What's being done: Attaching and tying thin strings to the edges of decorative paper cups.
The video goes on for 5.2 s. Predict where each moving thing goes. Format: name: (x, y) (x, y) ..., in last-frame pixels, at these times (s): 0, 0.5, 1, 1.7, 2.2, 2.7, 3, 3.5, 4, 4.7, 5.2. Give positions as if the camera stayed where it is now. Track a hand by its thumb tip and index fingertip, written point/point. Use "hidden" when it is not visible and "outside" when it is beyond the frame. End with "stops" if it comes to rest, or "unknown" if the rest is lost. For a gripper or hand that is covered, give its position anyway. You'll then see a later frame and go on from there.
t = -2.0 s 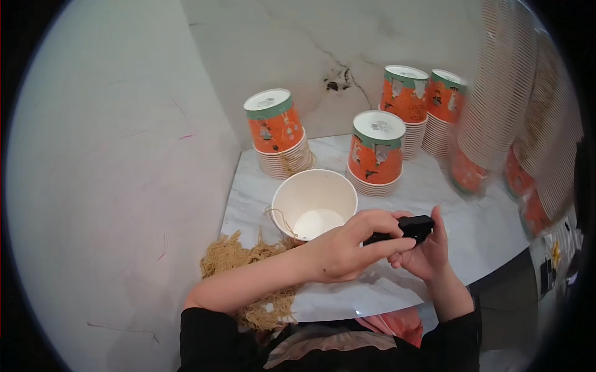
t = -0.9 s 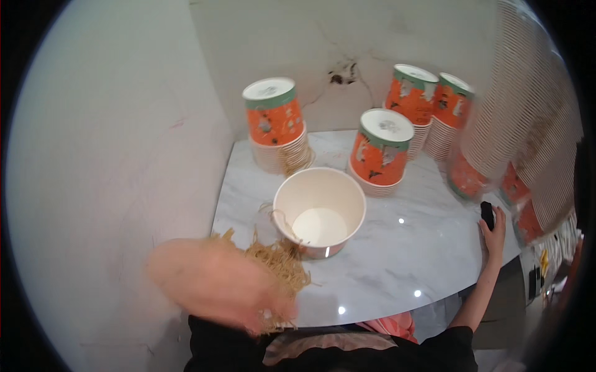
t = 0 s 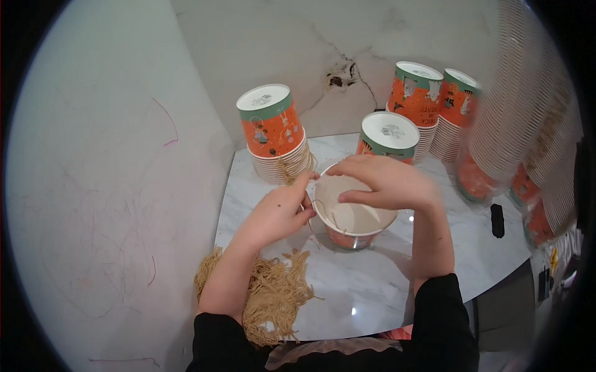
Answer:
orange decorated paper cup: (354, 208) (353, 209) (353, 212) (351, 204) (351, 205) (350, 207) (347, 208) (352, 203) (359, 197) stops
thin tan string: (321, 210) (319, 200) (311, 190) (289, 212) (239, 199) (239, 200) (235, 216) (321, 226) (332, 223) hidden hidden
left hand: (313, 213)/(315, 186) (303, 190)/(311, 178) (279, 180)/(274, 165) (256, 200)/(255, 199) (173, 177)/(165, 182) (177, 180)/(173, 180) (183, 182)/(182, 177) (322, 244)/(317, 224) (329, 235)/(330, 233) (322, 237)/(330, 234) (314, 237)/(328, 237)
right hand: (343, 200)/(334, 177) (309, 201)/(292, 160) (328, 203)/(313, 182) (328, 232)/(318, 218) (329, 229)/(318, 221) (339, 227)/(319, 213) (345, 237)/(333, 221) (347, 231)/(333, 223) (346, 222)/(339, 218) (333, 228)/(329, 222) (327, 229)/(329, 224)

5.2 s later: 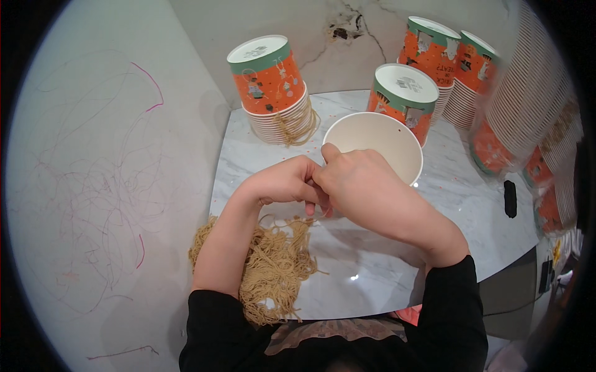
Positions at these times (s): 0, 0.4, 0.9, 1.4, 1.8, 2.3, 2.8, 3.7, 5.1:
orange decorated paper cup: (371, 158) (370, 157) (368, 157) (364, 203) (357, 197) (365, 200) (358, 193) (375, 201) (308, 188)
thin tan string: hidden hidden hidden (301, 174) (302, 146) (323, 134) (374, 160) (381, 216) (328, 138)
left hand: (318, 204)/(334, 204) (317, 204)/(327, 201) (311, 204)/(314, 200) (278, 134)/(283, 127) (284, 162)/(305, 163) (301, 180)/(321, 186) (321, 248)/(333, 255) (336, 176)/(337, 174) (317, 156)/(315, 157)
right hand: (333, 195)/(336, 189) (329, 200)/(335, 191) (333, 193)/(325, 181) (337, 190)/(337, 173) (320, 101)/(304, 137) (342, 85)/(314, 101) (395, 65)/(370, 65) (442, 215)/(438, 195) (332, 133)/(338, 139)

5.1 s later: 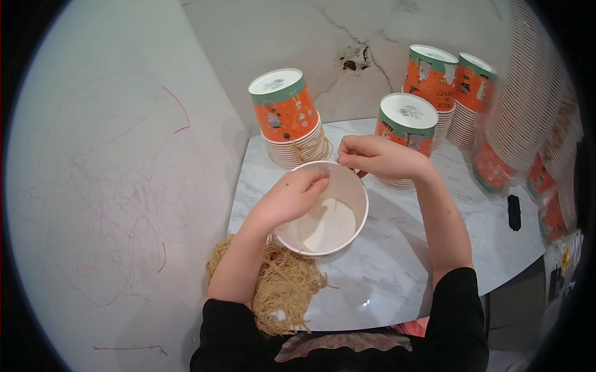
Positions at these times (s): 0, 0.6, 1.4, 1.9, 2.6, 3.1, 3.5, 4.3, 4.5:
orange decorated paper cup: (321, 208) (353, 172) (350, 173) (342, 189) (345, 228) (357, 220) (357, 224) (339, 228) (347, 232)
thin tan string: (340, 164) (364, 185) (360, 185) (356, 186) (364, 177) (343, 172) (331, 187) (370, 192) (395, 220)
left hand: (330, 180)/(329, 181) (331, 165)/(328, 138) (331, 166)/(329, 139) (320, 152)/(329, 150) (321, 177)/(313, 177) (314, 185)/(305, 185) (319, 189)/(312, 189) (338, 176)/(333, 167) (336, 188)/(336, 179)
right hand: (343, 159)/(348, 165) (348, 133)/(351, 127) (343, 143)/(349, 136) (342, 151)/(343, 143) (344, 147)/(339, 147) (352, 170)/(352, 160) (352, 194)/(353, 182) (344, 177)/(348, 169) (345, 176)/(349, 170)

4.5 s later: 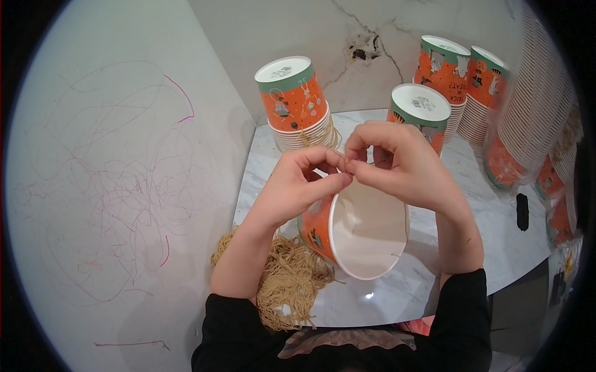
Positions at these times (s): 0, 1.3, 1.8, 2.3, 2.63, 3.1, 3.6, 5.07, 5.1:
orange decorated paper cup: (356, 227) (371, 211) (362, 224) (352, 210) (362, 202) (352, 199) (342, 218) (358, 167) (358, 167)
thin tan string: (406, 216) (403, 201) (401, 200) (389, 193) (360, 166) (395, 187) (411, 194) (359, 169) (359, 169)
left hand: (345, 181)/(345, 172) (348, 167)/(341, 161) (346, 178)/(347, 174) (343, 165)/(341, 162) (353, 170)/(344, 149) (351, 189)/(363, 151) (364, 204)/(354, 174) (344, 174)/(344, 174) (344, 174)/(344, 173)
right hand: (356, 169)/(359, 162) (357, 162)/(361, 161) (353, 168)/(353, 158) (363, 164)/(357, 156) (366, 155)/(359, 147) (384, 123)/(377, 120) (408, 117)/(399, 107) (384, 172)/(379, 164) (384, 173)/(379, 165)

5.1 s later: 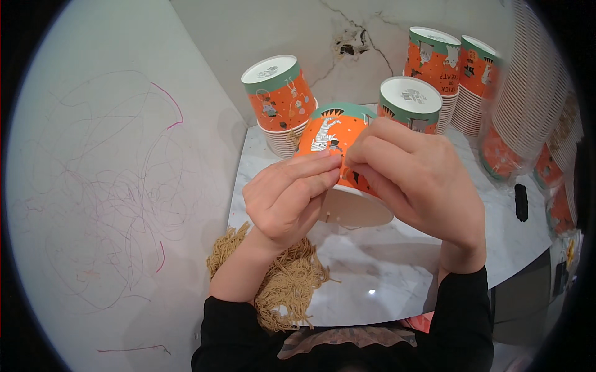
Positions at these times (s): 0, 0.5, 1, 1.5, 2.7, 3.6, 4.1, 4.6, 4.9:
orange decorated paper cup: (345, 166) (347, 194) (341, 216) (338, 209) (346, 205) (344, 196) (356, 210) (372, 214) (354, 214)
thin tan string: (345, 167) (337, 164) (346, 168) (333, 153) (379, 161) (386, 218) (403, 204) (336, 172) (323, 188)
left hand: (332, 173)/(330, 172) (328, 171)/(329, 168) (337, 173)/(333, 165) (341, 174)/(327, 163) (324, 159)/(320, 154) (299, 162)/(292, 162) (315, 164)/(312, 167) (320, 167)/(317, 170) (316, 174)/(314, 173)
right hand: (371, 171)/(365, 162) (364, 173)/(355, 158) (357, 160)/(351, 150) (346, 154)/(340, 148) (343, 138)/(350, 142) (352, 164)/(352, 161) (342, 161)/(343, 156) (342, 166)/(351, 161) (338, 178)/(343, 169)

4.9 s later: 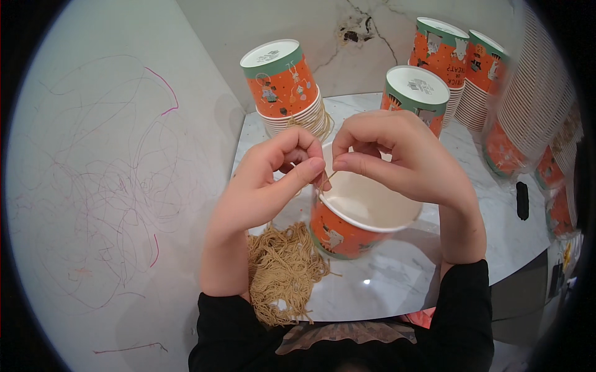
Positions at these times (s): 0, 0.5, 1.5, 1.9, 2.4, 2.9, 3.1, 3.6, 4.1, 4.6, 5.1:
orange decorated paper cup: (361, 206) (352, 221) (347, 193) (367, 219) (363, 199) (367, 202) (364, 195) (359, 192) (365, 212) (371, 222) (344, 207)
thin tan string: (329, 179) (336, 181) (336, 166) (409, 212) (406, 188) (399, 184) (394, 184) (342, 144) (330, 159) (363, 213) (342, 144)
left hand: (321, 163)/(319, 162) (331, 184)/(326, 181) (325, 158)/(322, 155) (319, 147)/(316, 144) (324, 148)/(323, 147) (330, 144)/(329, 140) (334, 144)/(331, 137) (325, 136)/(324, 126) (354, 169)/(335, 129) (342, 175)/(336, 129) (300, 162)/(313, 134)
right hand: (345, 168)/(350, 158) (350, 156)/(349, 146) (362, 164)/(362, 158) (347, 168)/(348, 168) (350, 143)/(346, 143) (350, 138)/(345, 128) (339, 149)/(342, 138) (344, 140)/(350, 139) (351, 163)/(356, 151) (359, 164)/(364, 154) (353, 140)/(359, 143)

